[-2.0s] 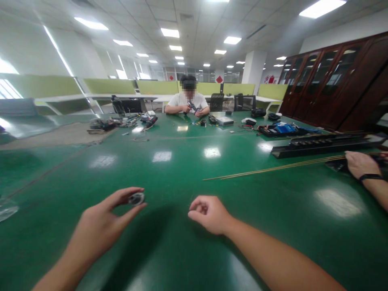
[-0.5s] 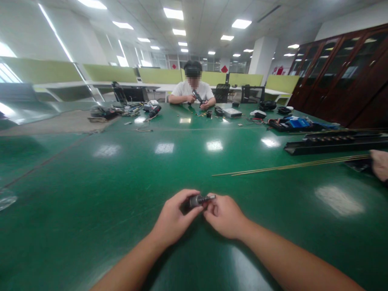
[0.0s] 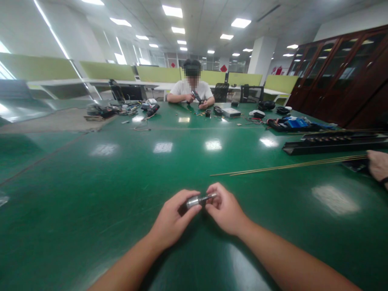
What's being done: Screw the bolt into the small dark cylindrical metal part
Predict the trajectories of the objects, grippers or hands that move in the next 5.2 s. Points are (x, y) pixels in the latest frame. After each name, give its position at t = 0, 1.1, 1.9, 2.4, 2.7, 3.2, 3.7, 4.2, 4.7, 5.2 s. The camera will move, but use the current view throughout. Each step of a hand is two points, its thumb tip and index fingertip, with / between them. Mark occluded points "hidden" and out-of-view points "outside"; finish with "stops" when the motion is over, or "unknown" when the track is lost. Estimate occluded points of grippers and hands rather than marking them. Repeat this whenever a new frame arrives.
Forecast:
left hand: (198, 206)/(201, 196) (200, 207)/(199, 196) (200, 205)/(200, 197) (199, 204)/(200, 196) (199, 204)/(200, 196) (198, 203)/(198, 195) (198, 203)/(198, 194) (195, 201)/(195, 193) (194, 200)/(193, 193) (193, 198)/(191, 192)
right hand: (208, 207)/(207, 197) (207, 209)/(204, 201) (203, 208)/(203, 204) (203, 206)/(202, 204) (204, 204)/(204, 204) (205, 204)/(204, 203) (204, 203)/(203, 202) (204, 202)/(204, 201) (204, 201)/(205, 200) (206, 199)/(207, 198)

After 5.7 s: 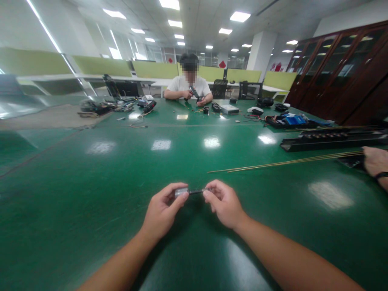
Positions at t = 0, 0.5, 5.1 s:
cylindrical metal part with bolt: (189, 192) (181, 184) hidden
left hand: (187, 193)/(186, 188) (183, 185)/(175, 188) (147, 197)/(137, 185)
right hand: (205, 191)/(206, 194) (213, 181)/(210, 193) (189, 224)/(191, 222)

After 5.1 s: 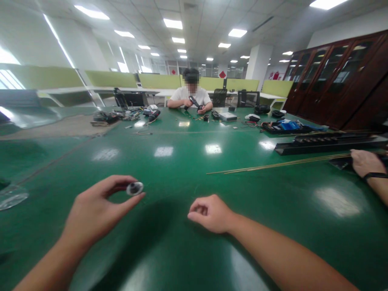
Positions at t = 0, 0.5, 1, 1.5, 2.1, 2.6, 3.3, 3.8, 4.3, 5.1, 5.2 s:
cylindrical metal part with bolt: (135, 188) (186, 195) (189, 196) (188, 198) (190, 196) (191, 195) (192, 196) (195, 201) stops
left hand: (155, 191)/(147, 182) (190, 200)/(188, 194) (191, 202)/(192, 192) (191, 202)/(192, 195) (193, 203)/(193, 194) (195, 203)/(195, 194) (192, 202)/(193, 193) (193, 204)/(193, 198) stops
right hand: (189, 217)/(191, 216) (200, 204)/(197, 200) (200, 208)/(195, 203) (200, 209)/(195, 205) (200, 209)/(196, 206) (200, 209)/(197, 207) (198, 209)/(197, 194) (198, 207)/(196, 200) (199, 206)/(196, 203) stops

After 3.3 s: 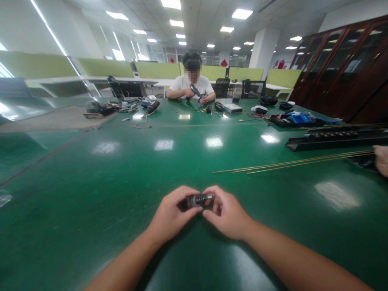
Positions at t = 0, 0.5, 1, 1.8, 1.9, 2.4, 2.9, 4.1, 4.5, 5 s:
left hand: (199, 207)/(200, 195) (200, 209)/(200, 201) (202, 210)/(200, 202) (202, 211)/(199, 202) (202, 211)/(199, 202) (201, 210)/(198, 202) (200, 209)/(198, 203) (197, 205)/(195, 198) (197, 203)/(195, 196) (197, 203)/(193, 195)
right hand: (206, 214)/(204, 197) (206, 212)/(203, 203) (206, 211)/(203, 207) (207, 210)/(205, 207) (207, 211)/(205, 207) (205, 210)/(205, 205) (205, 211)/(205, 205) (206, 202)/(206, 205) (206, 201)/(208, 207) (208, 195)/(212, 209)

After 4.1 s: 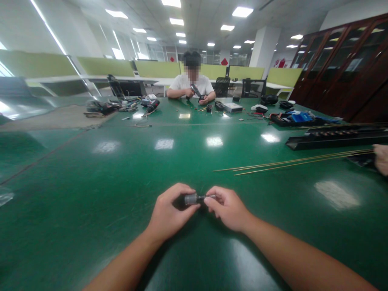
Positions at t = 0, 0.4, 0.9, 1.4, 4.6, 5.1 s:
right hand: (205, 200)/(206, 203) (206, 199)/(208, 205) (207, 194)/(212, 207) (214, 184)/(215, 201) (203, 219)/(194, 220) (202, 220)/(193, 221)

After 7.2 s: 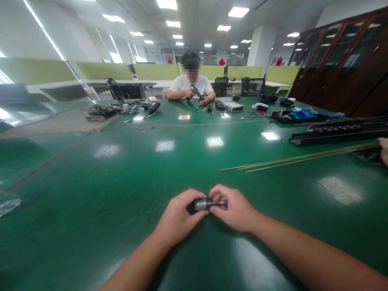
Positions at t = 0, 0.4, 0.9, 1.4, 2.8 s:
right hand: (213, 210)/(209, 201) (213, 211)/(209, 206) (214, 212)/(209, 207) (213, 213)/(209, 207) (214, 212)/(212, 208)

